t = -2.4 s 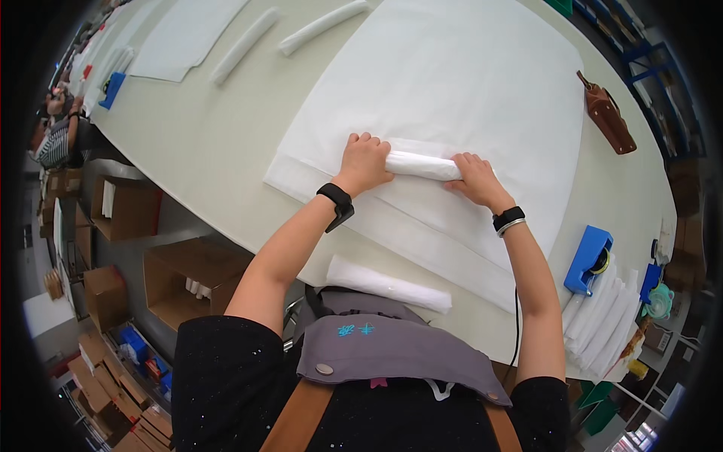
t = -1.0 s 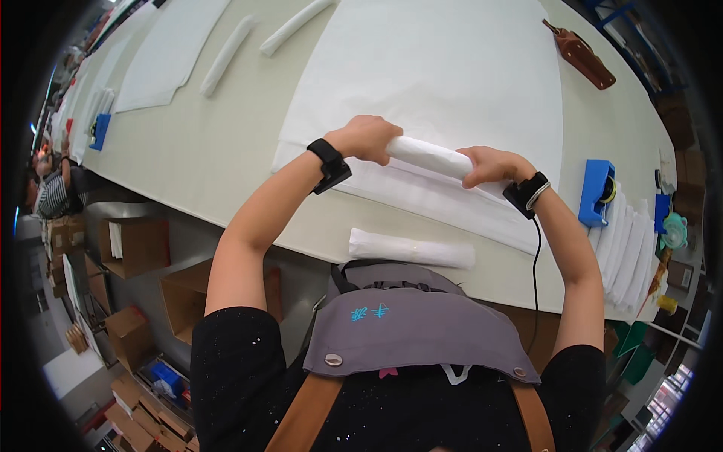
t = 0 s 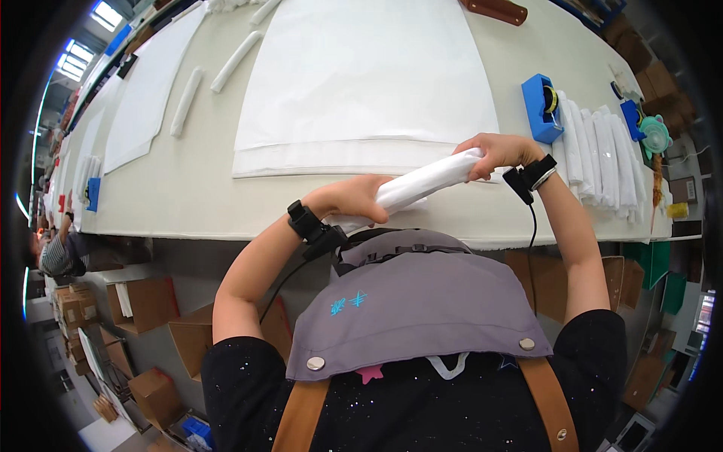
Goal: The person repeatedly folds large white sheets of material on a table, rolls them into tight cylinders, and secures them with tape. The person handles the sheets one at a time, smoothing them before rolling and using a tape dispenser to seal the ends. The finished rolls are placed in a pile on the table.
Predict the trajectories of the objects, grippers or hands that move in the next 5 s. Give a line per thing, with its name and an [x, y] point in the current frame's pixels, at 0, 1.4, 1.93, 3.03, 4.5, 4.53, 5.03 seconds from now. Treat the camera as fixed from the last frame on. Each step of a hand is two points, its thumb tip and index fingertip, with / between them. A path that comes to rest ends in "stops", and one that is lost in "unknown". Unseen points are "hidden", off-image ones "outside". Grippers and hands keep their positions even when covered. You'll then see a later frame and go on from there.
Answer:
rolled white plastic sheet: [425, 182] [409, 162] [407, 160] [414, 146] [417, 195] [420, 195] [574, 115]
left hand: [386, 221]/[400, 200] [417, 203]/[409, 191] [414, 202]/[406, 185] [415, 187]/[404, 158] [379, 208]/[381, 190] [378, 210]/[381, 193] [347, 171]/[342, 164]
right hand: [470, 180]/[455, 170] [548, 116]/[547, 121] [549, 132]/[557, 133] [424, 145]/[438, 140] [486, 209]/[466, 177] [489, 211]/[469, 181] [559, 156]/[570, 149]

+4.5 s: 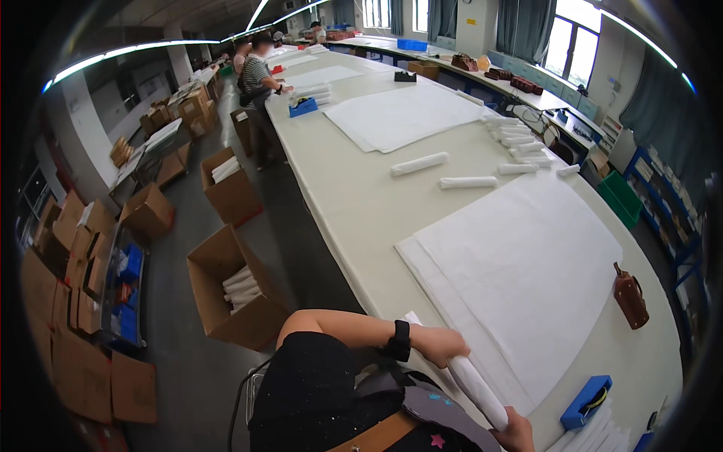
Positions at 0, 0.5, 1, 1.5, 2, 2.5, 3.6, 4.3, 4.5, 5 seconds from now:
rolled white plastic sheet: [471, 382] [601, 421] hidden hidden outside hidden hidden hidden hidden hidden
large white plastic sheet: [525, 271] [525, 271] [525, 271] [525, 271] [525, 271] [525, 271] [533, 264] [505, 294] [505, 291] [510, 287]
left hand: [444, 363]/[457, 357] [457, 326]/[459, 320] [458, 355]/[461, 348] [468, 373]/[471, 367] [461, 378]/[462, 368] [412, 336]/[418, 312] [470, 281]/[474, 276] [487, 322]/[496, 314] [483, 311]/[495, 301] [488, 322]/[495, 320]
right hand: [490, 430]/[502, 403] [563, 440]/[574, 442] unknown

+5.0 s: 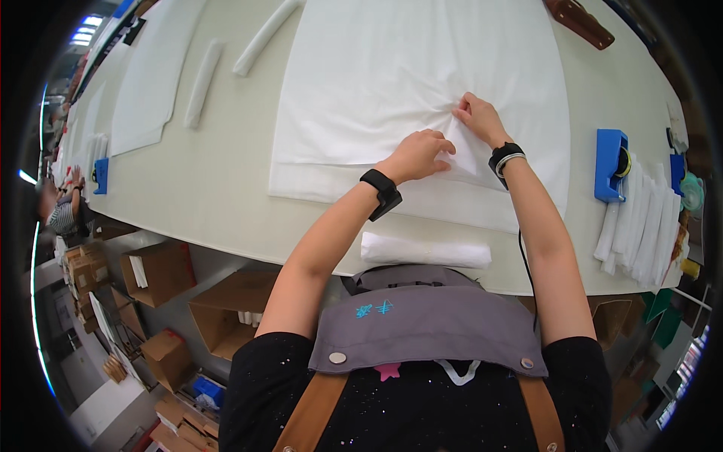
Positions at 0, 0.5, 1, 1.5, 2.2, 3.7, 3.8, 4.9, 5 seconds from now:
large white plastic sheet: [424, 79] [427, 58] [434, 51] [438, 44] [433, 19] [435, 47] [435, 47] [434, 89] [434, 82]
left hand: [443, 164]/[448, 154] [426, 133]/[421, 126] [336, 111]/[343, 98] [337, 83]/[347, 76] [333, 46]/[335, 40] [310, 83]/[319, 71] [311, 77]/[320, 66] [305, 112]/[319, 89] [303, 96]/[316, 81]
right hand: [455, 111]/[464, 110] [522, 156]/[521, 140] [539, 144]/[538, 134] [548, 135]/[547, 125] [543, 85]/[541, 76] [554, 125]/[551, 109] [555, 117]/[551, 102] [549, 169]/[552, 152] [549, 160]/[552, 143]

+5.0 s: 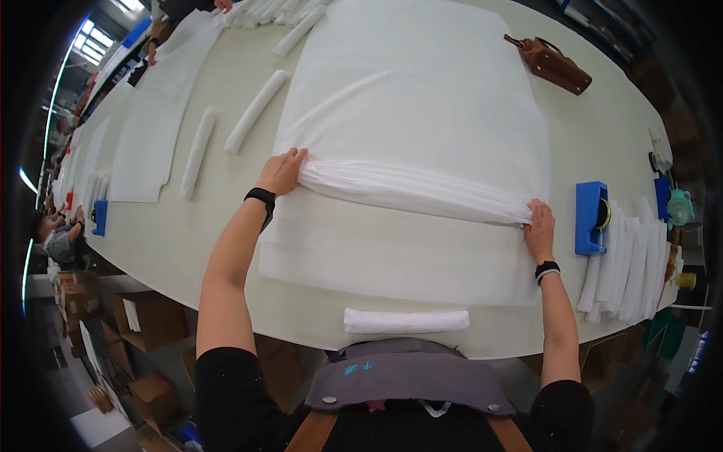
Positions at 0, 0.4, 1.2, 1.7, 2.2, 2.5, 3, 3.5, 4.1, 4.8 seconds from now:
large white plastic sheet: [416, 153] [403, 232] [381, 207] [378, 218] [383, 214] [419, 218] [417, 219] [419, 218] [425, 231] [425, 231]
left hand: [291, 175]/[302, 160] [277, 242]/[287, 234] [313, 203]/[297, 204] [287, 224]/[297, 229] [305, 211]/[316, 195] [393, 225]/[393, 189] [399, 236]/[413, 223] [407, 240]/[424, 226] [390, 261]/[412, 244] [414, 269]/[426, 224]
right hand: [527, 222]/[529, 205] [526, 277]/[527, 262] [424, 235]/[438, 184] [360, 235]/[371, 178] unknown

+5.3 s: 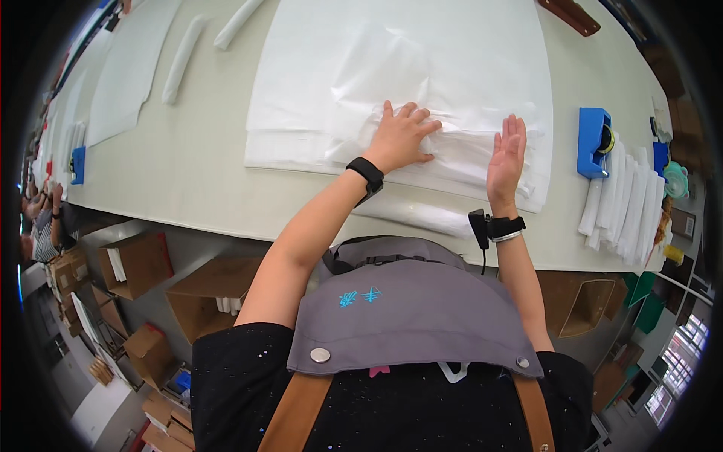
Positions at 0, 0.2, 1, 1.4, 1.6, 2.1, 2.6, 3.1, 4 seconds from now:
large white plastic sheet: [429, 122] [431, 133] [431, 133] [443, 129] [440, 125] [413, 105] [409, 109] [411, 109] [417, 101]
left hand: [429, 155]/[436, 126] [433, 165]/[442, 136] [436, 169]/[443, 137] [437, 169]/[444, 140] [437, 170]/[443, 141] [426, 177]/[442, 140] [424, 171]/[442, 130] [412, 176]/[443, 140] [427, 122]/[435, 104]
right hand: [517, 133]/[516, 116] [512, 132]/[511, 112] [491, 152]/[489, 134] [518, 181]/[515, 178] [510, 160]/[518, 152] [433, 159]/[435, 131] [453, 134]/[452, 106] [414, 108]/[407, 83] [435, 156]/[427, 119]

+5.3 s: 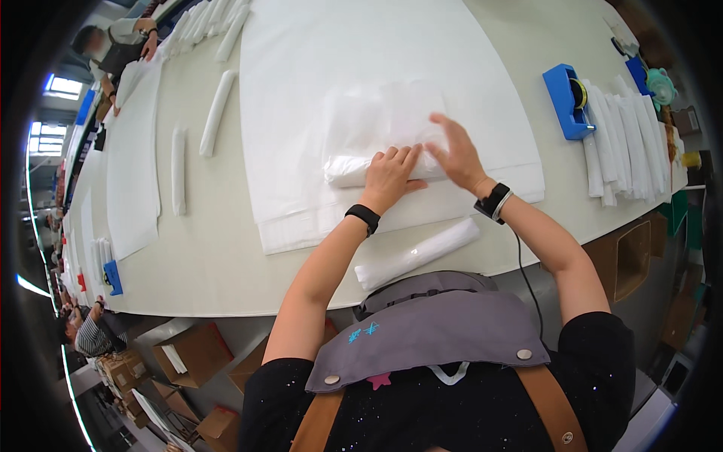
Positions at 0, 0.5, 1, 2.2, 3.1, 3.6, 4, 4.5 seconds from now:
large white plastic sheet: [384, 141] [387, 158] [382, 152] [383, 140] [373, 129] [380, 119] [379, 112] [371, 109]
left hand: [424, 183]/[420, 147] [359, 179]/[351, 163] [429, 166]/[416, 140] [412, 129]/[407, 127] [351, 148]/[343, 131] [400, 130]/[387, 112] [393, 120]/[385, 105] [380, 119]/[379, 108]
right hand: [425, 150]/[429, 122] [423, 170]/[420, 149] [430, 146]/[428, 127] [415, 146]/[415, 124] [404, 120]/[404, 113] [407, 126]/[399, 106] [403, 117]/[395, 97] [404, 110]/[390, 90]

